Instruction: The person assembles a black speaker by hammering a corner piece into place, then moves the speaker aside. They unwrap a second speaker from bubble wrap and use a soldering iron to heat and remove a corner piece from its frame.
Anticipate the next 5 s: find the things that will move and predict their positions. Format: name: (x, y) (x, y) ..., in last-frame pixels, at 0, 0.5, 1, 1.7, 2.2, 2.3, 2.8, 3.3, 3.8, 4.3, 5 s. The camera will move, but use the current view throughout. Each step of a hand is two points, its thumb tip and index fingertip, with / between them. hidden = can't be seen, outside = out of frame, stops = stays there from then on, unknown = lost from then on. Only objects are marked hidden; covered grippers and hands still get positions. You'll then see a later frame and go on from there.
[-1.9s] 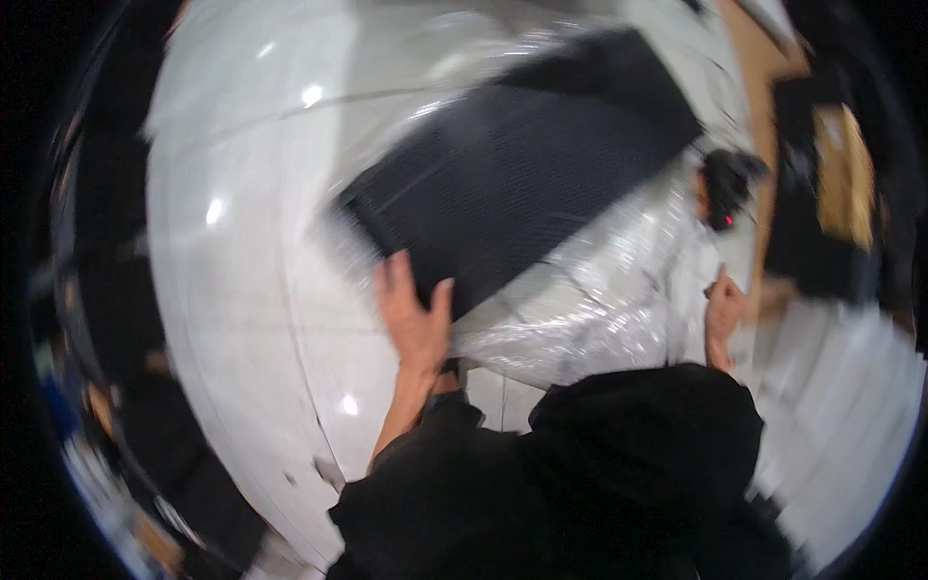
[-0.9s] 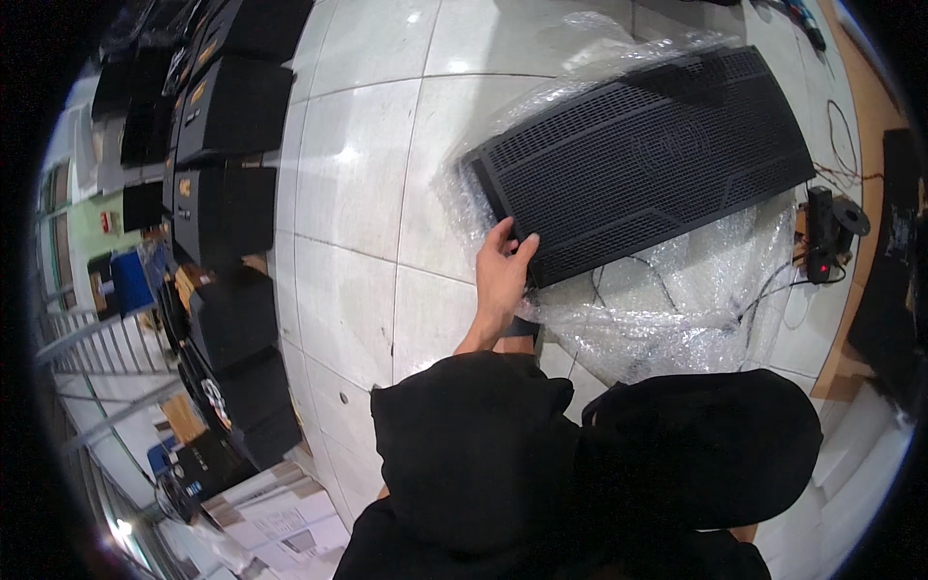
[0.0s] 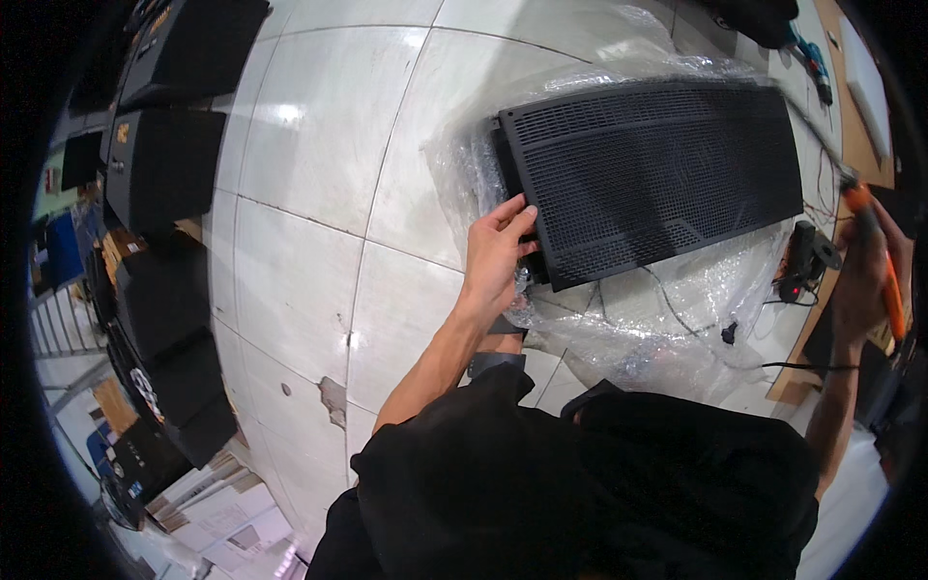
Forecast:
orange-handled soldering iron: (858, 207) (622, 99) (592, 135) (587, 124) (589, 132) (587, 133) (590, 135) (591, 123) (576, 159) (585, 110) (573, 103)
left hand: (532, 210)/(531, 198) (543, 222)/(541, 205) stops
right hand: (873, 238)/(872, 209) (616, 105)/(614, 87) (602, 158)/(570, 138) (589, 144)/(564, 120) (591, 154)/(565, 126) (588, 154)/(562, 126) (592, 156)/(564, 129) (593, 148)/(566, 117) (604, 167)/(558, 157) (597, 138)/(563, 117) (575, 130)/(552, 108)

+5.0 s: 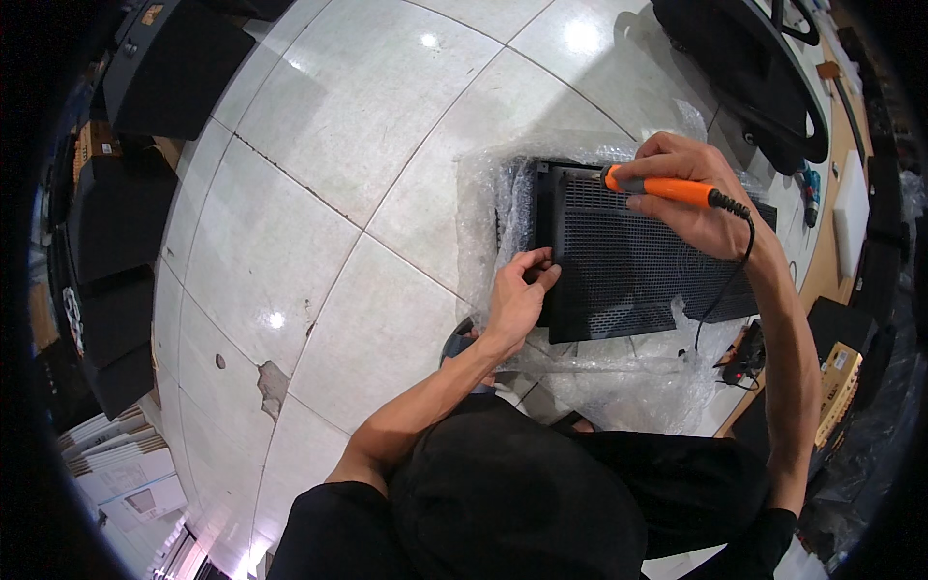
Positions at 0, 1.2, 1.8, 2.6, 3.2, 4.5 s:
black perforated speaker grille: (655, 255) (675, 277) stops
orange-handled soldering iron: (641, 183) (679, 428) (668, 436) (672, 434) (667, 440) (661, 440)
left hand: (558, 270)/(553, 254) (574, 257)/(575, 249) (591, 260)/(591, 248) (595, 265)/(594, 250) (596, 265)/(589, 248) (596, 265)/(598, 255)
right hand: (640, 209)/(626, 182) (678, 448)/(685, 423) (666, 457)/(669, 436) (677, 457)/(676, 432) (672, 459)/(671, 436) (668, 463)/(664, 437)

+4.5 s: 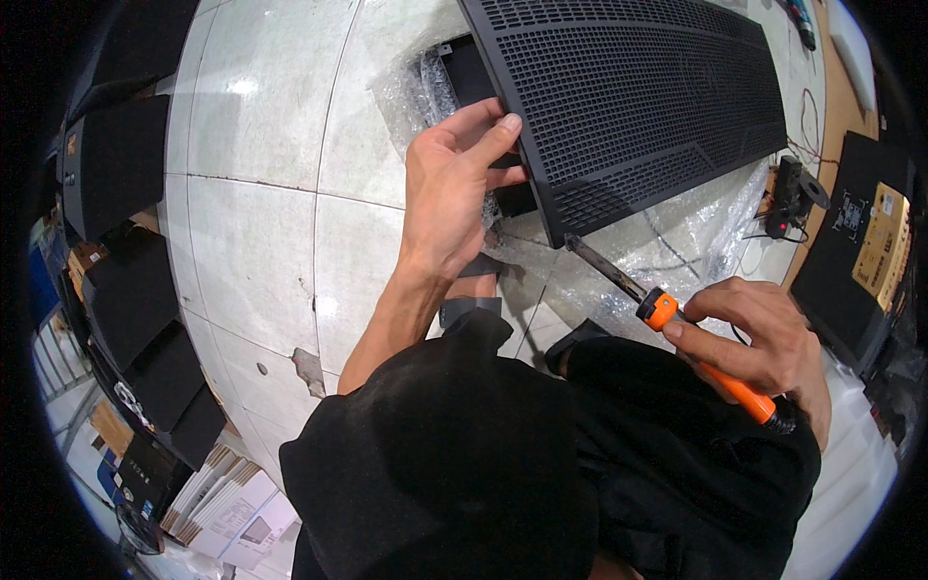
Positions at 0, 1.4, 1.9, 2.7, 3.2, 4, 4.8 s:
black perforated speaker grille: (638, 101) (637, 99) (627, 106) (624, 91) (616, 84) stops
orange-handled soldering iron: (676, 325) (674, 323) (806, 254) (830, 198) (816, 192) stops
left hand: (515, 121)/(523, 111) (516, 124)/(519, 112) (511, 112)/(513, 116) (463, 128)/(460, 135) stops
right hand: (696, 355)/(674, 322) (699, 355)/(674, 326) (807, 306)/(818, 244) (825, 207)/(831, 189) (809, 198)/(815, 181) stops

